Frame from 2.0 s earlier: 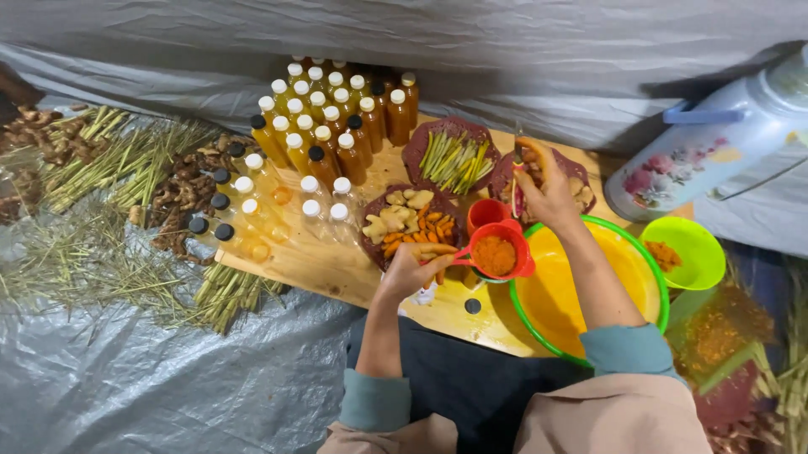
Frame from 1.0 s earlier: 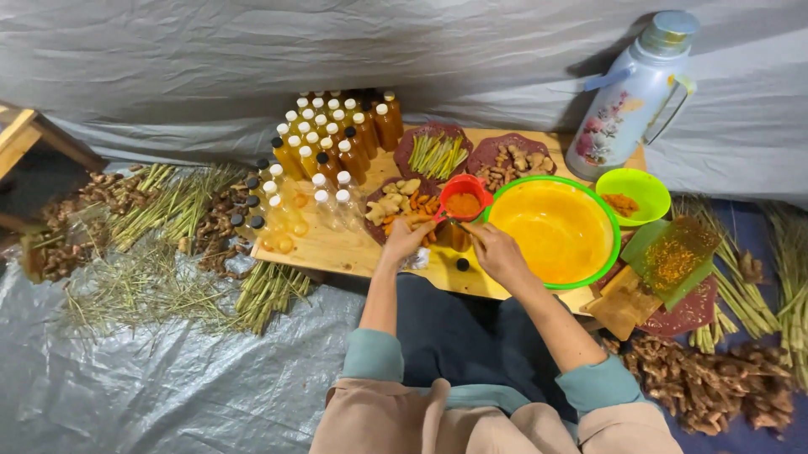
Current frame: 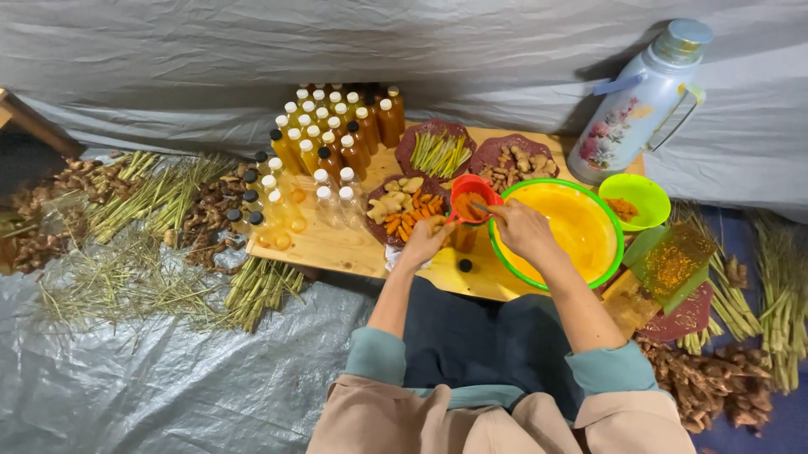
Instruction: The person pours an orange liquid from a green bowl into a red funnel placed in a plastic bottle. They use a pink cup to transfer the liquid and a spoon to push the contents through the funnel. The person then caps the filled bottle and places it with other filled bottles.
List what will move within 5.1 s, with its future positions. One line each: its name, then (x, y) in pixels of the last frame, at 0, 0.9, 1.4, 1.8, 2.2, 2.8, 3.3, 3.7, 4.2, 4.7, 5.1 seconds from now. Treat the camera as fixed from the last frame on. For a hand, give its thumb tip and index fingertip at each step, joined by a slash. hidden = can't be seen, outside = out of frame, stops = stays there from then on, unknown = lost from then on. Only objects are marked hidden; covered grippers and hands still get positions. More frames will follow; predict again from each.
right hand: (500, 217)/(491, 214) (495, 222)/(489, 219) (496, 214)/(490, 208) (491, 217)/(486, 215) (496, 223)/(487, 221) (495, 220)/(501, 231) (498, 217)/(494, 218) (499, 217)/(494, 205) (492, 222)/(485, 212) stops

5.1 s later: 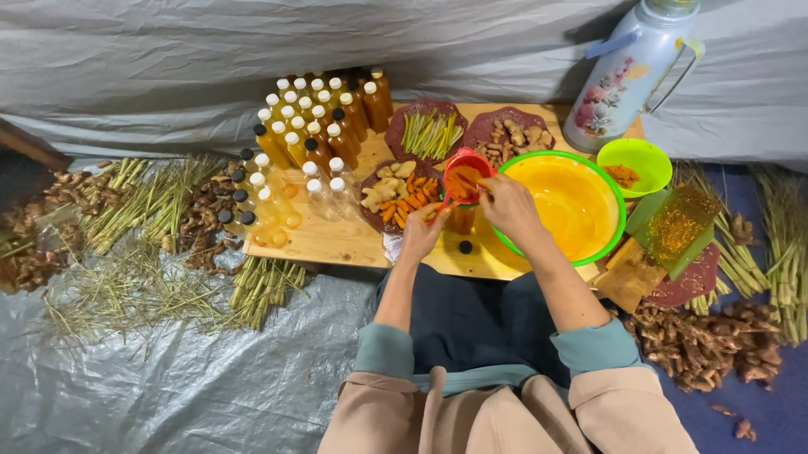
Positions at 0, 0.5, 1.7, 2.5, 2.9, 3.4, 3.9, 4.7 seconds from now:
right hand: (484, 195)/(478, 187) (483, 203)/(477, 199) (472, 188)/(470, 187) (484, 197)/(480, 193) (483, 202)/(478, 200) (486, 202)/(480, 202) (497, 193)/(492, 187) (501, 195)/(493, 193)

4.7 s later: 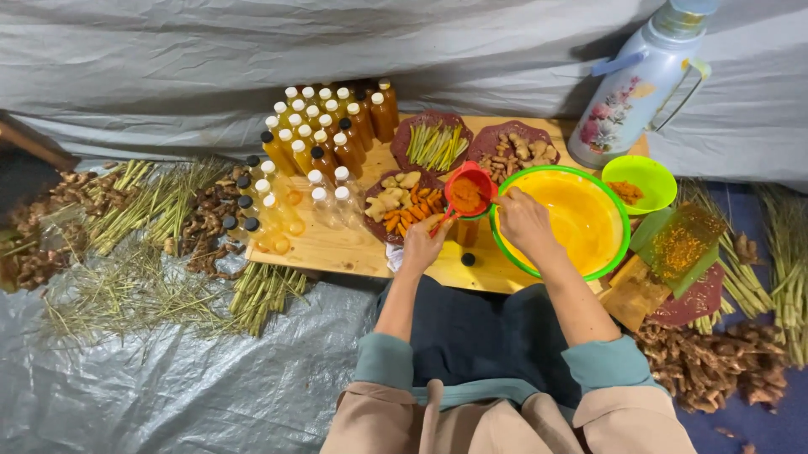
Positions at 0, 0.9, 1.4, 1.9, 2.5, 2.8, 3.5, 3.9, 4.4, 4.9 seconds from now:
metal spoon with pink handle: (489, 199) (478, 206) (478, 209) (483, 200) (481, 203) (481, 204) (473, 192) (474, 202) (484, 195) (489, 187)
right hand: (503, 208)/(496, 206) (484, 220)/(480, 214) (487, 219)/(484, 219) (494, 208)/(489, 203) (488, 210)/(481, 204) (490, 209)/(486, 204) (476, 203)/(472, 194) (476, 210)/(472, 205) (498, 202)/(490, 196) (502, 193)/(496, 193)

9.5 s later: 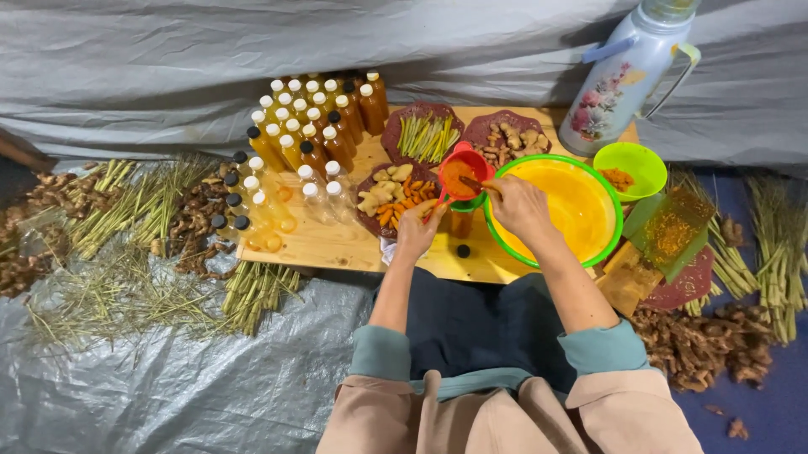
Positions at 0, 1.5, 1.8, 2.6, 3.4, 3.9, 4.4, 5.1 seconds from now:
red plastic strainer: (461, 177) (466, 179) (466, 177) (465, 178) (457, 173) (449, 166) (433, 157) (465, 137)
metal spoon with pink handle: (478, 185) (486, 189) (479, 192) (482, 188) (486, 189) (486, 188) (426, 227) hidden
left hand: (444, 207)/(442, 205) (444, 211)/(444, 210) (444, 209)/(445, 208) (445, 210)/(445, 206) (439, 205)/(442, 204) (434, 200)/(437, 200) (407, 188)/(416, 196) (454, 178)/(460, 173)
right hand: (492, 190)/(485, 187) (500, 190)/(498, 200) (490, 197)/(490, 206) (497, 193)/(493, 196) (511, 208)/(494, 204) (515, 209)/(508, 202) (423, 232)/(428, 227) (481, 203)/(465, 206)

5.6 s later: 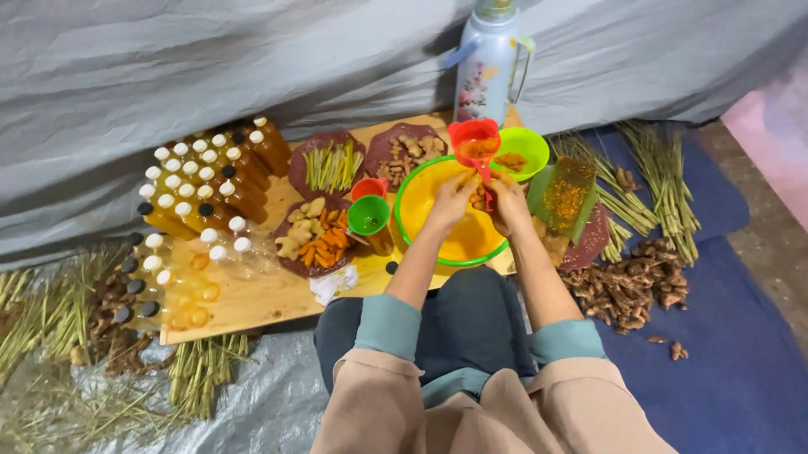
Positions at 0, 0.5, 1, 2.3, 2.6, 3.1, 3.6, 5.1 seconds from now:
red plastic strainer: (475, 143) (520, 147) (520, 154) (400, 164) (398, 146) (381, 160) (370, 174) (362, 181)
green plastic funnel: (369, 216) (369, 216) (369, 216) (369, 203) (351, 176) (368, 183) (372, 194) (368, 197)
black bottle cap: (391, 267) (391, 267) (391, 267) (391, 267) (391, 267) (391, 267) (391, 267) (383, 223)
left hand: (481, 181)/(479, 173) (460, 192)/(456, 177) (440, 188)/(437, 173) (390, 224)/(345, 185) (374, 194)/(325, 158) (386, 200)/(344, 166) (386, 202)/(337, 166) (390, 237)/(367, 204)
right hand: (486, 179)/(484, 173) (535, 176)/(528, 162) (531, 181)/(529, 170) (432, 188)/(429, 182) (428, 173)/(426, 167) (414, 181)/(413, 176) (408, 181)/(403, 176) (392, 231)/(385, 216)

